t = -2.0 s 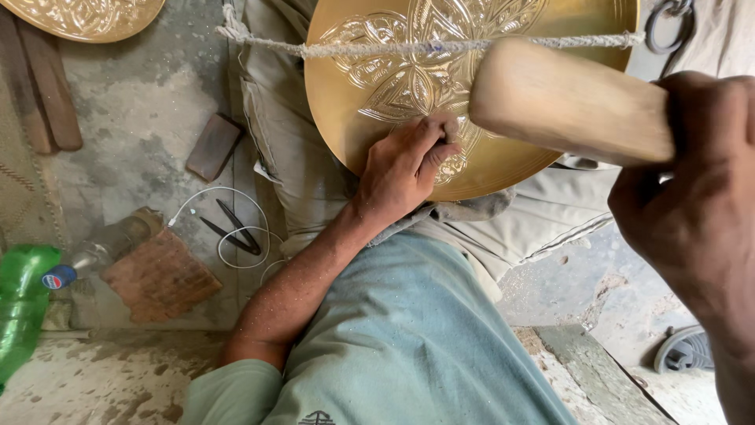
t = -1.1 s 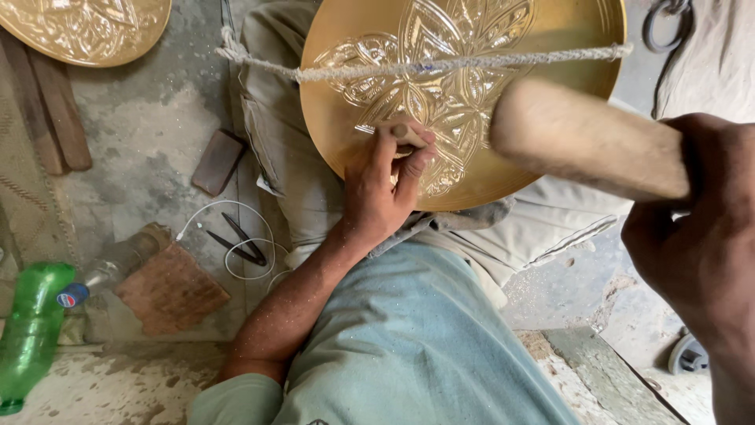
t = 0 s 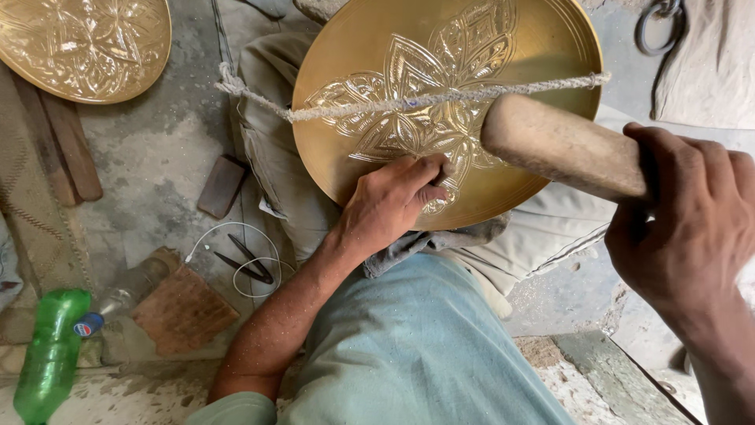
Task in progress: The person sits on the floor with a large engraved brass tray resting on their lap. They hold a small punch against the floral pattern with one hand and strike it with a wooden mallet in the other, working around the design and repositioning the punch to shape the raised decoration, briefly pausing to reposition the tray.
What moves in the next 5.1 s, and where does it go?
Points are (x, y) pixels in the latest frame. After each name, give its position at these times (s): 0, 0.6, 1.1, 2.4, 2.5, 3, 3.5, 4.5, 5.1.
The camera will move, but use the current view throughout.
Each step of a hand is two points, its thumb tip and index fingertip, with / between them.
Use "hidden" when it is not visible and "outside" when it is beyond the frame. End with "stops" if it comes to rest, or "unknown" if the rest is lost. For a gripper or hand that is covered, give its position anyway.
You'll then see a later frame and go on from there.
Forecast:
wooden mallet: (584, 153) (578, 199) (594, 212) (632, 187) (565, 222) (705, 243) (641, 232) (624, 252) (630, 232)
small metal punch: (442, 172) (468, 205) (486, 215) (465, 209) (466, 214) (487, 210) (494, 203) (498, 206) (498, 198)
left hand: (445, 192)/(445, 161) (478, 217)/(475, 190) (498, 228)/(489, 205) (472, 228)/(463, 203) (470, 230)/(459, 210) (476, 229)/(490, 203) (488, 224)/(491, 201) (491, 224)/(503, 198) (493, 218)/(511, 186)
right hand: (633, 185)/(645, 129) (653, 222)/(649, 182) (669, 245)/(666, 190) (642, 253)/(642, 204) (641, 276)/(640, 226) (624, 265)/(669, 231) (618, 258)/(644, 228) (632, 275)/(649, 241) (604, 278)/(647, 241)

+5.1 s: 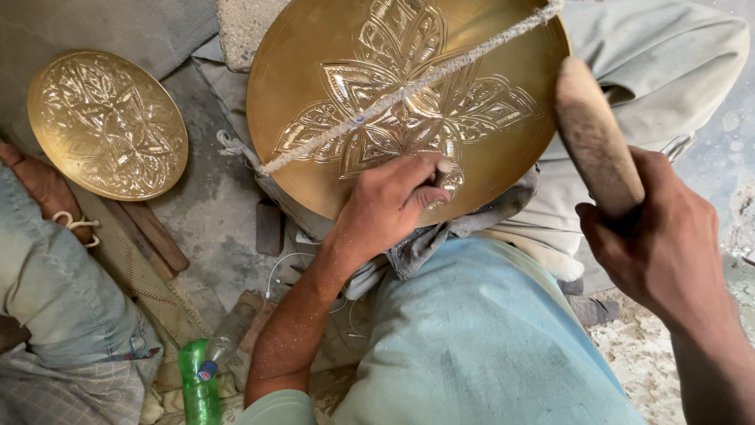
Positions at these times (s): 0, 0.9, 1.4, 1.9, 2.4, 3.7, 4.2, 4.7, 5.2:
wooden mallet: (604, 153) (583, 180) (578, 159) (615, 134) (591, 152) (561, 170) (594, 162) (578, 188) (614, 169)
small metal punch: (439, 172) (453, 164) (447, 157) (445, 156) (437, 160) (443, 166) (448, 168) (445, 175) (446, 180)
left hand: (445, 191)/(443, 159) (448, 183)/(454, 159) (447, 177)/(450, 151) (440, 174)/(443, 149) (423, 173)/(433, 148) (429, 182)/(443, 160) (433, 186)/(448, 161) (429, 192)/(446, 166) (428, 197)/(445, 172)
right hand: (590, 211)/(626, 157) (618, 212)/(610, 152) (619, 196)/(622, 130) (598, 195)/(590, 141) (575, 196)/(612, 133) (592, 210)/(599, 151) (586, 213)/(625, 169) (598, 214)/(609, 161) (591, 236)/(610, 173)

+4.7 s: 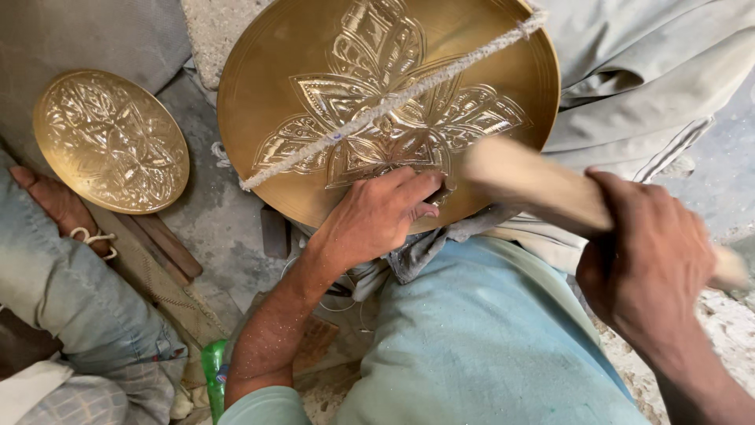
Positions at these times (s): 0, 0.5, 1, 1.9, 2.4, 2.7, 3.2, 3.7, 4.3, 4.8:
wooden mallet: (578, 203) (619, 179) (559, 218) (535, 101) (497, 117) (529, 155) (516, 139) (494, 136) (483, 116) (482, 131)
small metal punch: (440, 190) (441, 197) (435, 203) (382, 191) (385, 191) (424, 187) (400, 186) (395, 183) (384, 182) (378, 186)
left hand: (425, 207)/(441, 182) (424, 213)/(439, 189) (423, 217)/(433, 188) (399, 200)/(376, 184) (403, 205)/(386, 188) (424, 195)/(426, 173) (411, 191)/(397, 176) (402, 197)/(388, 179) (400, 198)/(380, 185) (393, 204)/(372, 188)
right hand: (599, 230)/(610, 176) (592, 250)/(612, 187) (571, 252)/(572, 204) (570, 150)/(545, 109) (510, 168)/(487, 118) (573, 181)/(551, 141) (564, 165)/(534, 143) (535, 150)/(501, 136) (518, 162)/(486, 139) (504, 171)/(485, 128)

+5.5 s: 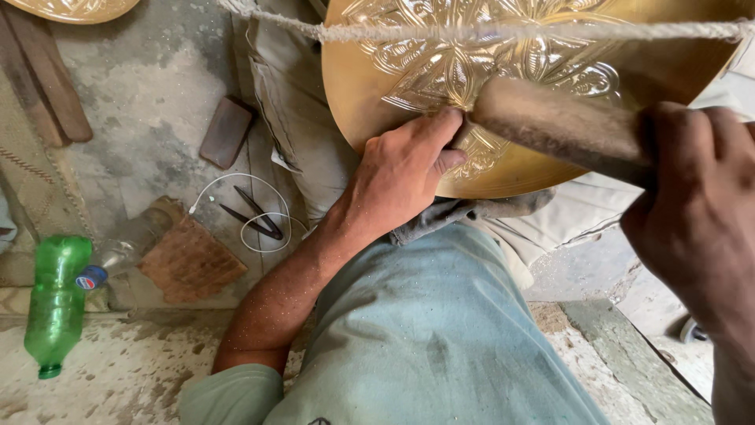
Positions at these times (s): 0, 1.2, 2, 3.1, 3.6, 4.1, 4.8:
wooden mallet: (578, 130) (553, 82) (608, 175) (523, 214) (523, 214) (526, 222) outside
small metal punch: (462, 130) (429, 128) (317, 109) hidden hidden hidden (307, 202)
silver-tipped punch: hidden hidden hidden hidden hidden (258, 195) (417, 143)
large engraved brass tray: (525, 33) (525, 33) (515, 30) (553, 15) stops
left hand: (466, 156)/(457, 126) (439, 154)/(422, 120) (345, 121)/(323, 128) (310, 201)/(299, 183) (265, 162)/(259, 129) (260, 186)/(237, 175) (456, 141)/(430, 129)
right hand: (661, 170)/(664, 113) (627, 155)/(610, 96) (645, 190)/(659, 164) (631, 99)/(671, 84) (618, 112)/(667, 94) (561, 154)/(555, 136) (699, 179)/outside

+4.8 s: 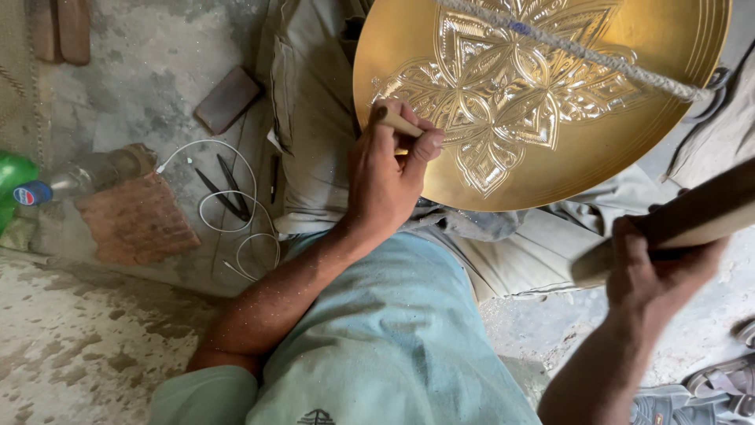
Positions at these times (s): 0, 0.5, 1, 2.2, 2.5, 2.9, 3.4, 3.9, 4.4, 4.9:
wooden mallet: (678, 222) (515, 106) (519, 93) (560, 74) (560, 113) (547, 118) (534, 120) (511, 118) (530, 182) (682, 314)
silver-tipped punch: (403, 125) (412, 144) (429, 132) (457, 131) (459, 141) (456, 149) (455, 157) (453, 160) (504, 180) (557, 202)
left hand: (439, 132)/(418, 117) (442, 137)/(422, 127) (458, 139)/(434, 134) (477, 152)/(455, 137) (477, 157)/(458, 133) (479, 162)/(456, 136) (480, 167)/(455, 158) (480, 172)/(455, 163) (466, 173)/(462, 155) (535, 210)/(568, 196)
right hand: (632, 228)/(706, 203) (652, 128)/(643, 47) (637, 109)/(611, 48) (651, 126)/(633, 62) (658, 134)/(636, 83) (654, 133)/(625, 84) (636, 120)/(623, 91) (605, 123)/(596, 85) (664, 210)/(633, 142) (622, 318)/(678, 304)

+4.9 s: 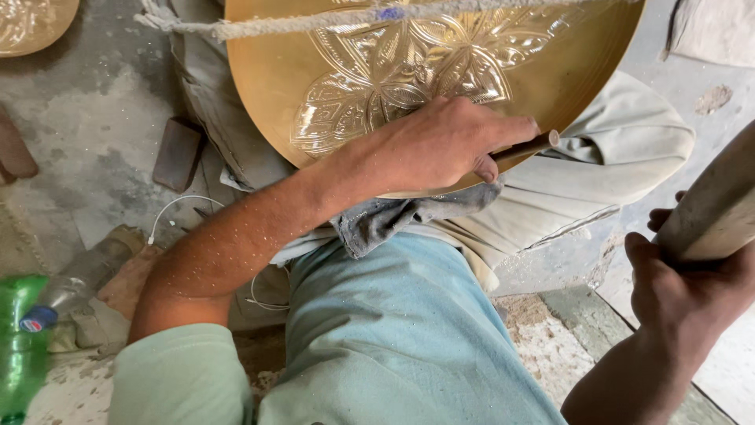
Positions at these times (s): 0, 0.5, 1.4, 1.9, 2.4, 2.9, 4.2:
wooden mallet: (714, 207) (649, 196) (632, 241) (624, 213) (632, 148) (627, 48) (418, 63)
silver-tipped punch: (523, 148) (527, 164) (523, 190) (389, 104) (349, 109) (376, 104) (358, 128)
left hand: (502, 163)/(532, 137) (504, 157)/(515, 157) (493, 178)/(510, 177) (427, 116)/(415, 98) (382, 131)/(353, 112) (395, 129)/(367, 84) (391, 140)/(364, 146)
right hand: (638, 242)/(698, 209) (620, 235)/(658, 209) (573, 243)/(613, 229) (558, 227)/(600, 207) (579, 170)/(641, 129) (578, 130)/(590, 56) (563, 98)/(496, 22)

